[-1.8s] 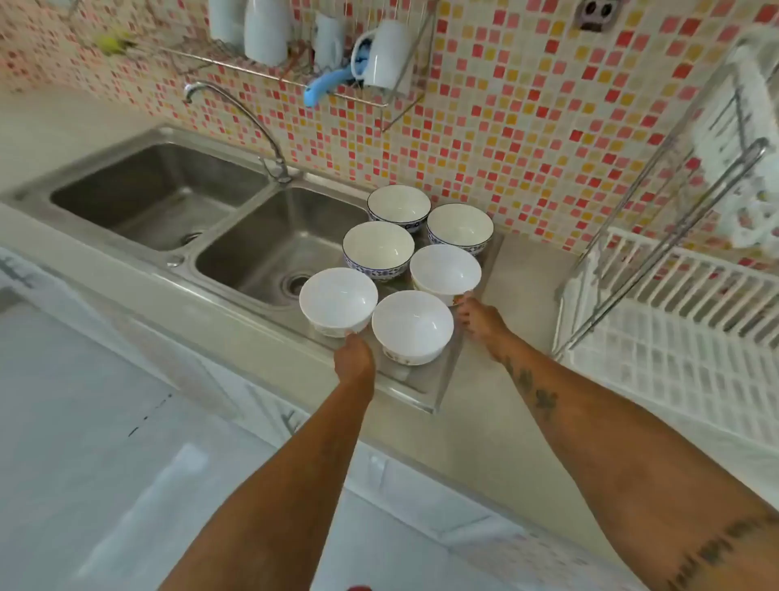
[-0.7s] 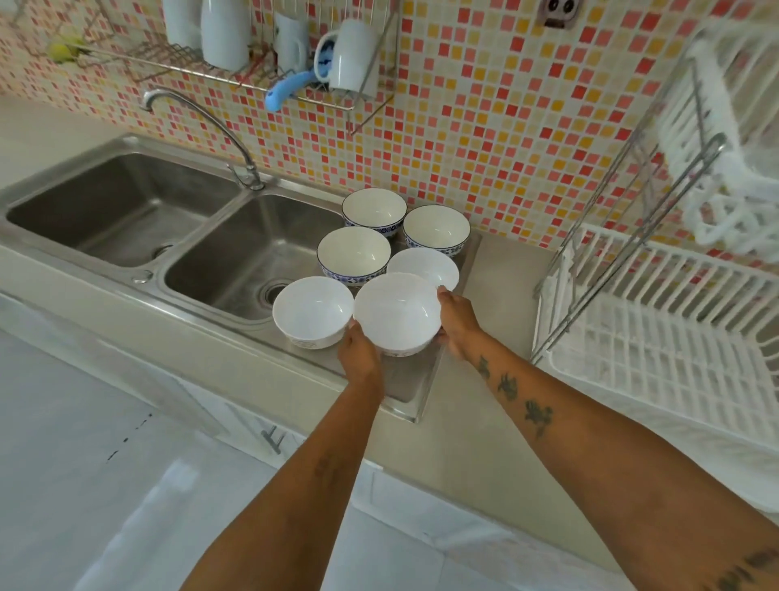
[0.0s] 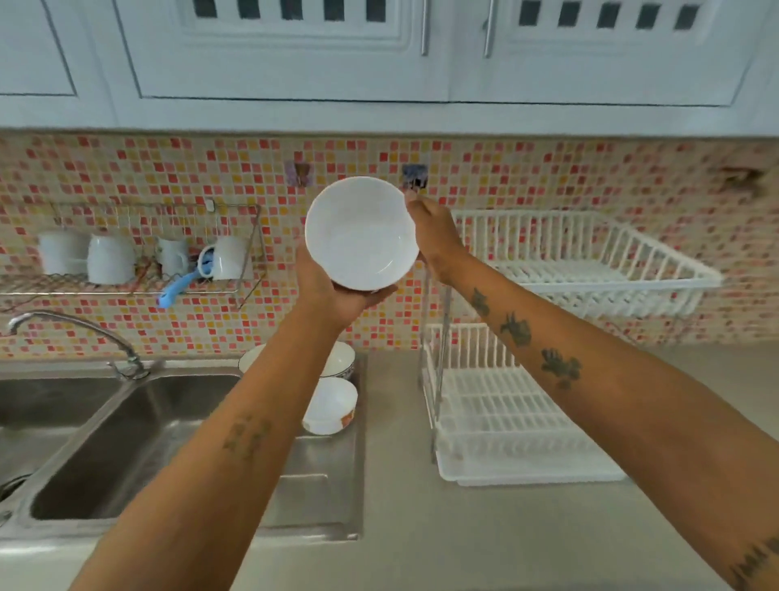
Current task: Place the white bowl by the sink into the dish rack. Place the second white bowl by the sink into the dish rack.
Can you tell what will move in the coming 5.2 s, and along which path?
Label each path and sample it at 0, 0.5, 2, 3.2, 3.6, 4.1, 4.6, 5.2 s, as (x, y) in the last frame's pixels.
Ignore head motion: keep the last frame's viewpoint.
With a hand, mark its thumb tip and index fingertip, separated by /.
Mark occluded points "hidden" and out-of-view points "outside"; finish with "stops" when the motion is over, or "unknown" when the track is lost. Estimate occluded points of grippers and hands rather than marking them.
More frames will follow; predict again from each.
white bowl with bear print: (362, 234) (565, 196) (594, 278) stops
white bowl with bear print: (225, 462) (225, 462) (225, 462) (225, 462) (224, 463) (222, 403) (294, 252) (545, 197)
left hand: (332, 224)/(361, 223) (535, 170)/(552, 193) (571, 215)/(545, 204) (144, 438)/(173, 450) (174, 458)/(205, 464) (158, 396)/(205, 399) (251, 235)/(276, 244) (520, 166)/(539, 196)
right hand: (410, 197)/(388, 211) (621, 173)/(593, 178) (599, 198)/(594, 214) (261, 422)/(271, 419) (246, 444)/(249, 443) (246, 382)/(252, 379) (329, 219)/(318, 221) (596, 163)/(585, 174)

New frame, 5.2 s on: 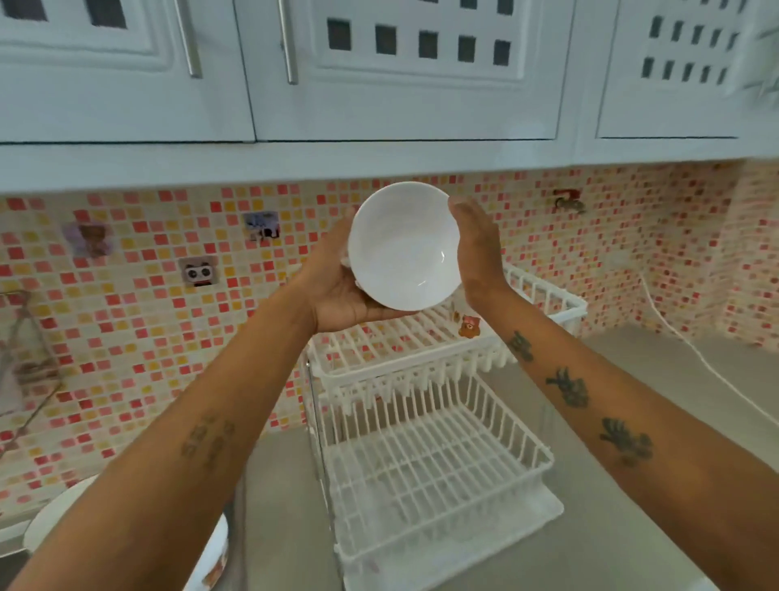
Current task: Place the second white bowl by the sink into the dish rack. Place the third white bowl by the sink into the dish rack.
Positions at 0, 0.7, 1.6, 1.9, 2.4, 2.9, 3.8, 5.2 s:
white bowl with bear print: (405, 246) (493, 267) (487, 301) (472, 315) stops
white bowl with colorful cartoon print: (212, 552) (212, 552) (212, 552) (212, 552) (212, 552) (212, 552) (179, 561) (382, 246)
left hand: (368, 215)/(400, 245) (510, 284)/(461, 243) (497, 322)/(461, 278) (453, 284)/(424, 264) (135, 329)/(128, 333) (76, 557)/(75, 571) (163, 590)/(161, 586) (335, 218)/(368, 240)
right hand: (451, 205)/(441, 219) (526, 234)/(513, 260) (502, 273)/(509, 287) (504, 258)/(502, 262) (204, 295)/(214, 329) (144, 433)/(148, 464) (210, 532)/(200, 524) (417, 206)/(405, 210)

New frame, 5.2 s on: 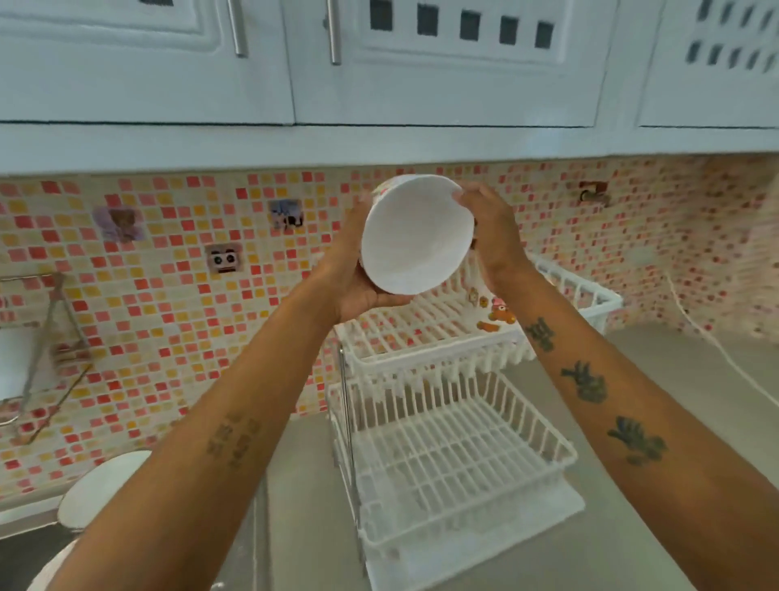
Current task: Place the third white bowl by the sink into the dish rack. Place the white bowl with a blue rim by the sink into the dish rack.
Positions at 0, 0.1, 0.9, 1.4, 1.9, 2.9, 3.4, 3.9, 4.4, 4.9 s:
white bowl with colorful cartoon print: (416, 234) (455, 231) (520, 272) (517, 289) (515, 289) hidden hidden hidden hidden hidden
white bowl with blue patterned rim: (93, 579) (93, 579) (93, 579) (93, 579) (93, 579) (93, 579) (93, 579) (98, 577) (97, 579) (103, 451)
left hand: (371, 205)/(400, 229) (418, 199)/(430, 221) (536, 294)/(499, 252) (526, 274)/(480, 256) (525, 278)/(485, 265) (85, 305)/(98, 324) outside (13, 589)/(56, 590) (23, 587)/(54, 578) (36, 454)/(86, 430)
right hand: (457, 194)/(443, 197) (500, 193)/(487, 202) (536, 239)/(533, 259) (528, 259)/(527, 270) (530, 261)/(529, 271) (122, 298)/(129, 316) (83, 479)/(99, 483) (131, 528)/(129, 531) (134, 524)/(134, 525) (153, 386)/(134, 393)

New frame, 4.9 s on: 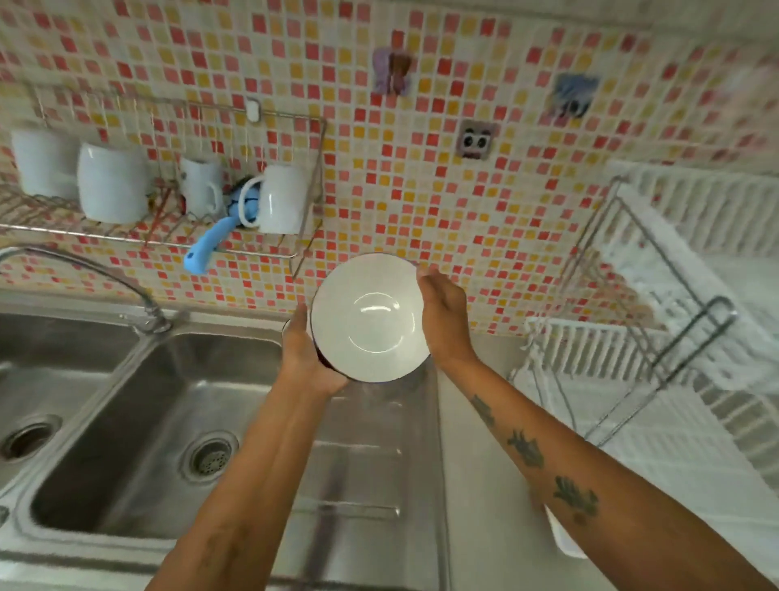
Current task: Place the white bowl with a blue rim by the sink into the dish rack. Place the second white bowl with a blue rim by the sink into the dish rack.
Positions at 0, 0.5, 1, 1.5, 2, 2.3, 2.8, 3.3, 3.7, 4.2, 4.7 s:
white bowl with blue patterned rim: (371, 317) outside outside (765, 259) (739, 281) (725, 288) (714, 285) (712, 282) (708, 294) stops
white bowl with blue patterned rim: (411, 359) (411, 359) (411, 359) (411, 359) (411, 359) (411, 359) (411, 359) (411, 359) (411, 359) (411, 359) (387, 338)
left hand: (316, 298)/(352, 290) (739, 80)/outside outside outside/(743, 165) outside/(751, 190) outside/(724, 240) outside/(726, 236) outside/(745, 218) (595, 201)/(558, 204) (344, 291)/(351, 316) (368, 344)/(362, 362)
right hand: (422, 270)/(400, 270) outside outside outside outside/(768, 257) outside outside/(763, 263) outside/(774, 244) (695, 137)/(675, 134) (403, 278)/(413, 284) (407, 342)/(434, 345)

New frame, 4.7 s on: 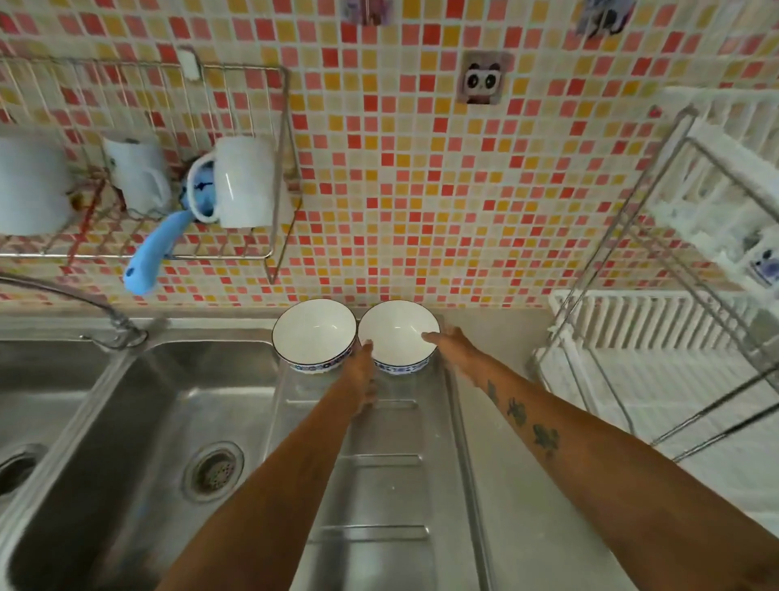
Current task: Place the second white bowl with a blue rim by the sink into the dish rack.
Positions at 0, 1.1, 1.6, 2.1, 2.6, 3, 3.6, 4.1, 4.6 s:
white bowl with blue patterned rim: (398, 335) (413, 319) (523, 268) hidden hidden hidden outside outside outside
left hand: (374, 340)/(369, 356) (394, 338)/(378, 326) (405, 255)/(429, 254) outside outside outside outside outside outside
right hand: (419, 332)/(448, 330) (429, 335)/(445, 308) (499, 281)/(514, 205) unknown

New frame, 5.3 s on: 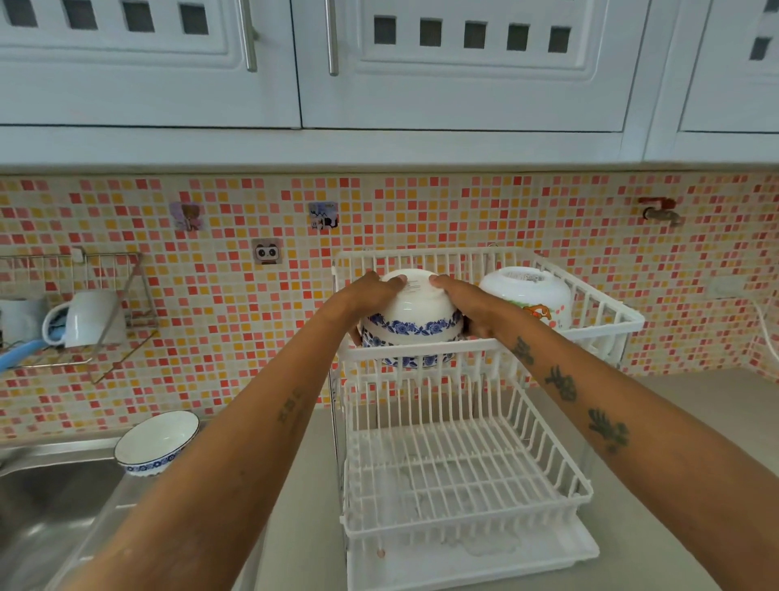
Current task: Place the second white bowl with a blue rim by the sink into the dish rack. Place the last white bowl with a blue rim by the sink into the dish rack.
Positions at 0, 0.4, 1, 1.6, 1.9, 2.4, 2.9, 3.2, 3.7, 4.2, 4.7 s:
white bowl with blue patterned rim: (156, 442) (156, 442) (156, 442) (156, 442) (157, 439) (167, 442) (189, 407) (209, 336) (254, 266) (366, 229) (410, 220)
left hand: (403, 274)/(376, 278) (389, 258)/(373, 265) (132, 328)/(144, 343) (68, 445)/(67, 479) (99, 433)/(110, 444) (120, 440)/(137, 440) (142, 400)/(161, 401) (165, 331)/(188, 328) (239, 236)/(269, 254) (330, 174)/(374, 216) (395, 199)/(381, 193)
right hand: (427, 276)/(422, 297) (430, 254)/(429, 252) (114, 317)/(112, 331) (164, 408)/(189, 418) (180, 409)/(189, 424) (202, 419)/(200, 418) (228, 390)/(216, 391) (253, 313)/(242, 312) (337, 237)/(314, 242) (444, 202)/(421, 200) (486, 189)/(446, 189)

